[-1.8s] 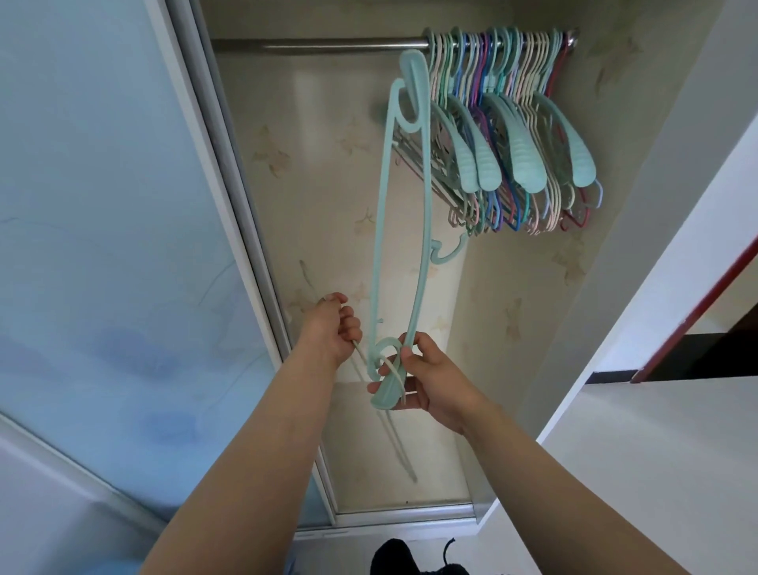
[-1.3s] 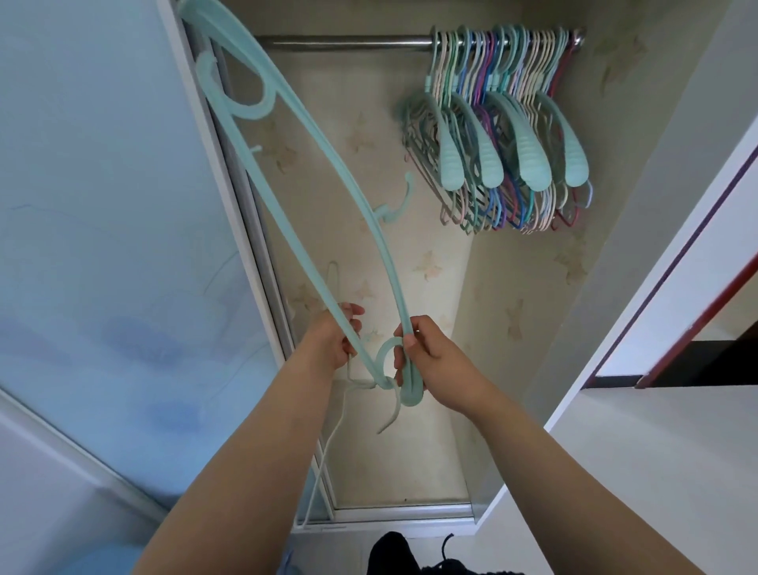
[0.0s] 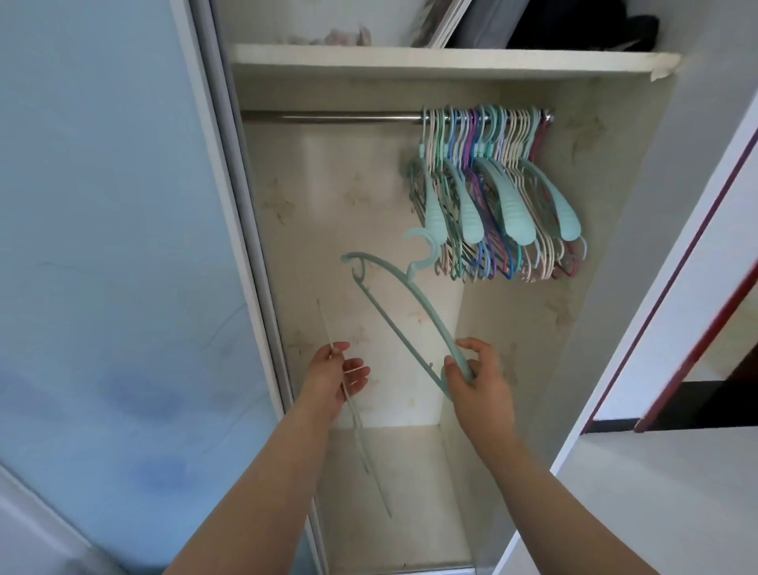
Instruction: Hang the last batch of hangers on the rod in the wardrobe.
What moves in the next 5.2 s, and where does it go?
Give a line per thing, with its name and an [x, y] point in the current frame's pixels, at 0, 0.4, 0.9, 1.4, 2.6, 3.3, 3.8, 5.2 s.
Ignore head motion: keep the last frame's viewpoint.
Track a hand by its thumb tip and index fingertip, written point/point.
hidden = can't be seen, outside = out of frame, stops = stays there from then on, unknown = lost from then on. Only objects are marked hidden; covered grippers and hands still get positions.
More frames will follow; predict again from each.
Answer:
mint plastic hanger: [406, 306] [353, 243] [392, 164] [413, 176] [419, 192] [419, 192] [419, 192] hidden
white wire hanger: [353, 409] [341, 363] [338, 328] [341, 325] [389, 356] [383, 233] [373, 193] hidden
left hand: [336, 355]/[349, 349] [329, 297]/[339, 300] [329, 262]/[341, 260] [340, 258]/[351, 251] [357, 319]/[361, 314] [334, 316]/[345, 312] [336, 292]/[347, 288] outside
right hand: [449, 356]/[455, 346] [400, 275]/[404, 248] [392, 180]/[382, 163] [411, 200]/[406, 187] [437, 342]/[437, 346] [410, 253]/[404, 269] [397, 210]/[389, 217] unknown

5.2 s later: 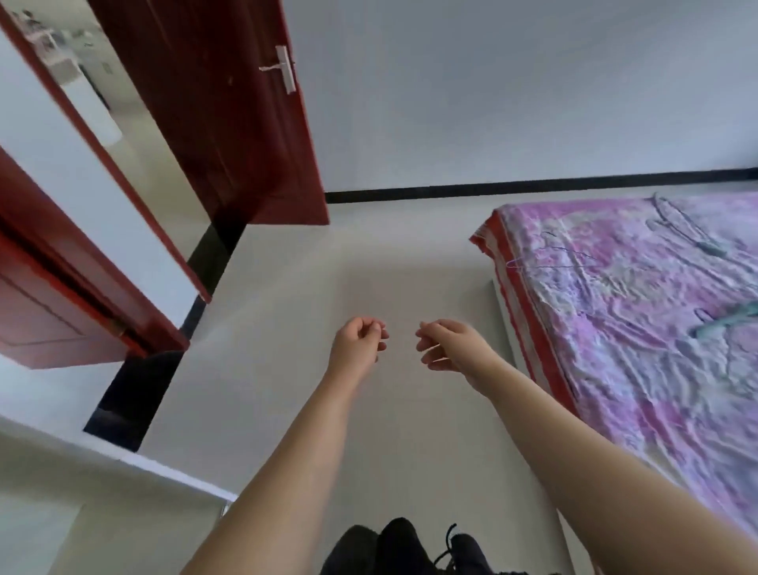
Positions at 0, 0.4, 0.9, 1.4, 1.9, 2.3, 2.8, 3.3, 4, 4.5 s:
pink wire hanger: hidden hidden outside outside outside outside outside outside outside [752, 364]
green wire hanger: hidden outside outside outside outside outside outside outside outside [706, 347]
mint plastic hanger: [687, 228] [687, 228] [687, 228] [687, 228] [687, 228] [687, 228] [687, 228] [687, 224] [700, 307] [692, 303]
purple wire hanger: [547, 255] [547, 255] [547, 255] [547, 255] [547, 255] [547, 255] [632, 241] [669, 237] [702, 308] [683, 309]
left hand: [373, 324]/[384, 327] [519, 257]/[528, 259] [589, 239]/[595, 240] [620, 234]/[623, 237] [608, 258]/[602, 256] [605, 279]/[590, 272] [666, 248]/[691, 233] [708, 252]/[711, 247] [757, 310]/[744, 316] [744, 297]/[720, 322]
right hand: [420, 325]/[416, 338] [550, 271]/[541, 280] [621, 244]/[612, 251] [674, 232]/[665, 243] [681, 252]/[670, 261] [667, 276]/[659, 282] [717, 298]/[729, 302] [723, 315]/outside outside [728, 314]/[734, 333]

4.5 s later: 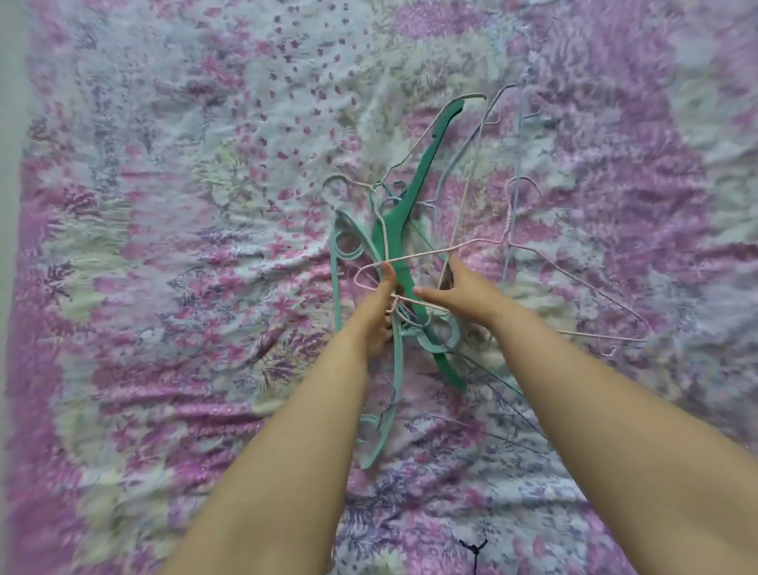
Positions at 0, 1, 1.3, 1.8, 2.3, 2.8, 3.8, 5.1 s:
pink wire hanger: [503, 285] outside outside hidden hidden hidden hidden hidden
white wire hanger: [426, 190] [227, 487] outside hidden hidden hidden hidden hidden
green wire hanger: [456, 326] [438, 573] outside outside hidden hidden hidden hidden
light blue wire hanger: [480, 190] [351, 487] outside hidden hidden hidden hidden hidden
dark green wooden hanger: [392, 231] outside outside hidden hidden hidden hidden hidden
mint plastic hanger: [373, 332] outside outside outside outside hidden hidden hidden
purple wire hanger: [385, 350] outside outside outside outside outside outside hidden
left hand: [385, 255]/[413, 287] outside outside unknown
right hand: [414, 290]/[436, 273] outside outside unknown

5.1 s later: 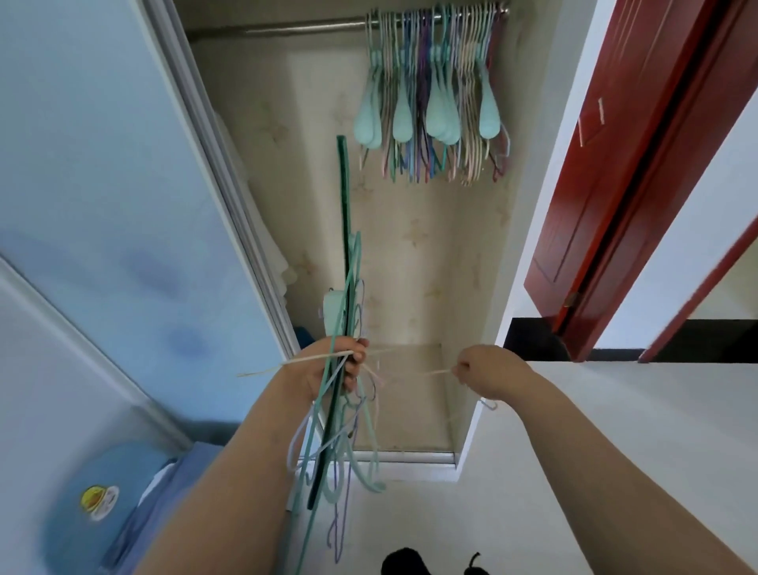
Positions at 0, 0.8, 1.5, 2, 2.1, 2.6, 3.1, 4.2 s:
pink wire hanger: [420, 377] [391, 291] [310, 103] [348, 110] [348, 113] [297, 119] stops
white wire hanger: [320, 359] [260, 303] [249, 215] [262, 214] [266, 216] [273, 258] [312, 260] [338, 312]
green wire hanger: [332, 397] [286, 334] [294, 276] [303, 259] [310, 262] [342, 322] [366, 358] [315, 358]
light blue wire hanger: [322, 433] [287, 349] [290, 266] [310, 292] [314, 297] [333, 321] [348, 375] [316, 339]
dark green wooden hanger: [347, 320] [294, 266] [277, 192] [292, 191] [295, 195] [327, 226] [348, 279] [303, 271]
mint plastic hanger: [338, 397] [285, 324] [277, 250] [290, 245] [294, 248] [317, 297] [327, 341] [308, 332]
purple wire hanger: [347, 451] [284, 383] [280, 301] [290, 288] [293, 290] [297, 324] [307, 362] hidden
left hand: [366, 351]/[365, 345] [315, 292]/[309, 290] [293, 212]/[292, 209] [310, 211]/[309, 206] [313, 212]/[310, 205] [333, 259]/[326, 255] [359, 310]/[354, 313] [327, 291]/[335, 297]
right hand: [459, 364]/[467, 377] [426, 307]/[429, 315] [345, 132]/[338, 139] [363, 122]/[370, 129] [361, 127]/[366, 131] [285, 264]/[301, 263] [365, 238]/[376, 249] [370, 283]/[379, 283]

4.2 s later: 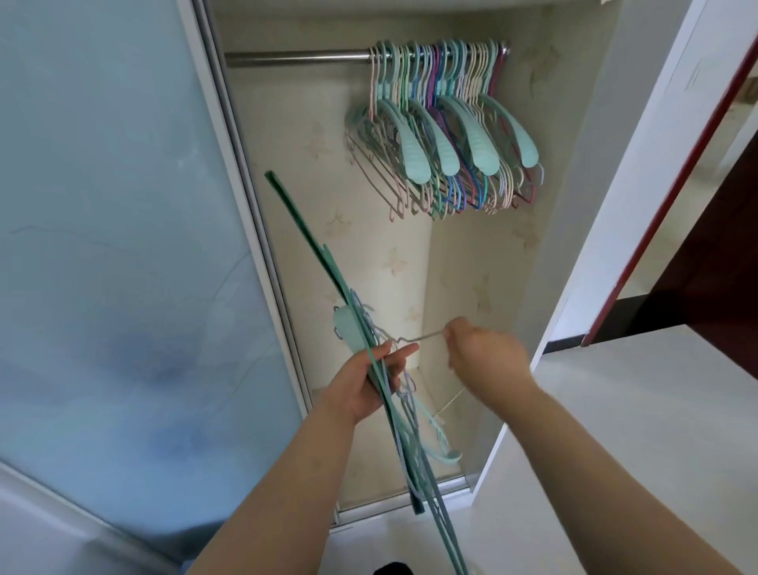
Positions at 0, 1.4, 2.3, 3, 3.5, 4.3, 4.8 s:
white wire hanger: [420, 368] [455, 391] [392, 291] [338, 145] [379, 152] [374, 160] [374, 160]
green wire hanger: [403, 427] [383, 396] [357, 372] [367, 314] [395, 326] [424, 341] [454, 366]
light blue wire hanger: [397, 403] [344, 436] [348, 394] [354, 329] [370, 332] [389, 376] [396, 359]
dark green wooden hanger: [361, 326] [347, 302] [330, 289] [321, 239] [325, 244] [353, 303] [326, 281]
mint plastic hanger: [385, 397] [347, 387] [330, 354] [323, 299] [325, 309] [365, 366] [344, 350]
purple wire hanger: hidden [352, 443] [342, 394] [326, 338] [330, 348] [380, 428] [355, 384]
left hand: [396, 345]/[407, 349] [373, 346]/[369, 346] [360, 321]/[352, 325] [348, 260]/[341, 267] [352, 266]/[349, 272] [385, 322]/[388, 325] [361, 306]/[358, 309]
right hand: [457, 329]/[459, 327] [534, 445]/[534, 466] [418, 298]/[427, 312] [376, 126]/[374, 139] [423, 159]/[444, 155] [384, 209]/[406, 223] [380, 239]/[392, 251]

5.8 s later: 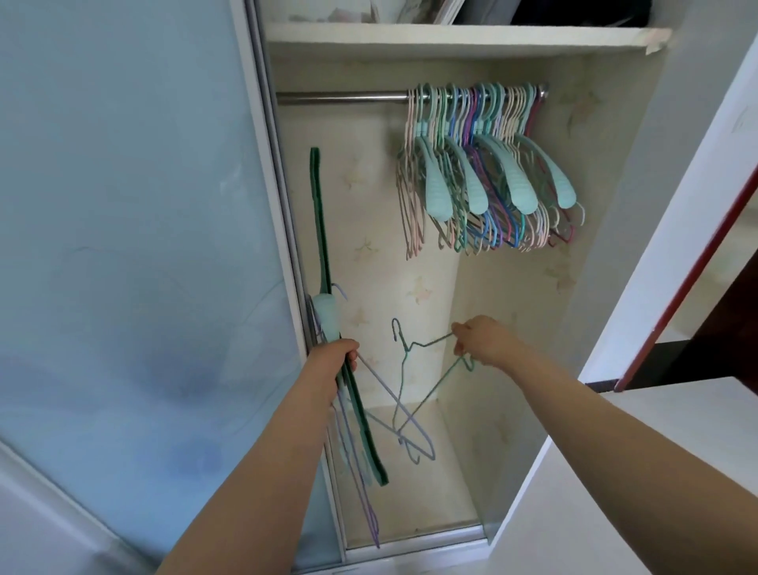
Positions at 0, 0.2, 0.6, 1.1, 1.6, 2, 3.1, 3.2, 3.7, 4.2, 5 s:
green wire hanger: [420, 379] [385, 310] [392, 173] [394, 174] [408, 197] stops
light blue wire hanger: [388, 403] [391, 396] [386, 371] [380, 360] [365, 355] [372, 413] [490, 350] [481, 345] [388, 285] [388, 175] [404, 189]
dark green wooden hanger: [332, 320] [333, 311] [344, 296] [349, 286] [352, 291] [379, 312] [361, 345] [363, 346] [358, 303] [354, 266] [403, 312]
mint plastic hanger: [343, 391] [344, 382] [349, 355] [360, 356] [376, 373] [392, 420] [367, 426] [369, 424] [361, 369] [363, 356] [383, 375]
purple wire hanger: [347, 427] [349, 423] [359, 412] [355, 395] [376, 429] [355, 462] [364, 471] [370, 465] [364, 399] [371, 402] [367, 417]
left hand: [356, 347]/[351, 350] [360, 339]/[354, 342] [373, 311]/[367, 314] [378, 305]/[369, 311] [371, 319]/[370, 329] [390, 352]/[396, 362] [385, 348]/[384, 368] [385, 346]/[383, 367] [377, 315]/[374, 318] [359, 279]/[370, 289] [392, 337]/[397, 345]
right hand: [456, 324]/[459, 354] [442, 277]/[437, 315] [451, 206]/[436, 236] [433, 199]/[421, 213] [452, 255]/[468, 241] [441, 349]/[451, 366] [550, 427]/[545, 420] [529, 411]/[529, 417] [433, 287]/[438, 304] [433, 198]/[427, 194] [383, 253]/[401, 262]

